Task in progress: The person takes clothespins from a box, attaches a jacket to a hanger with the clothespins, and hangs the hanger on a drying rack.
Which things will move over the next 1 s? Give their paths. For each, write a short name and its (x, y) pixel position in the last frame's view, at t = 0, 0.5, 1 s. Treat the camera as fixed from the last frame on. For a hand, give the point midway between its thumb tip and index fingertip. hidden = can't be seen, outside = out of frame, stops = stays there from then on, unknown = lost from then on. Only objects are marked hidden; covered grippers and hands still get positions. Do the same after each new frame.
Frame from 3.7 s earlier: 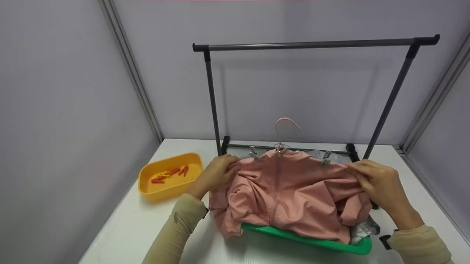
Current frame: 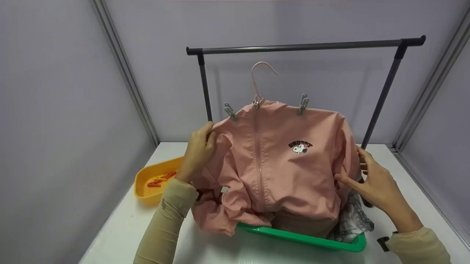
right hand: (346, 160) (341, 173) (338, 178)

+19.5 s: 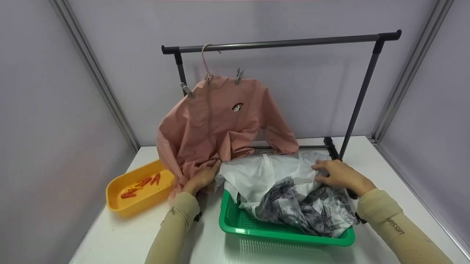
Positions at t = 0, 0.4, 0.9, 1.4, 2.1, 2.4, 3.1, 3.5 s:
left hand: (217, 171) (220, 163) (219, 164) (220, 166) (220, 170) (221, 170) (225, 167) (223, 165)

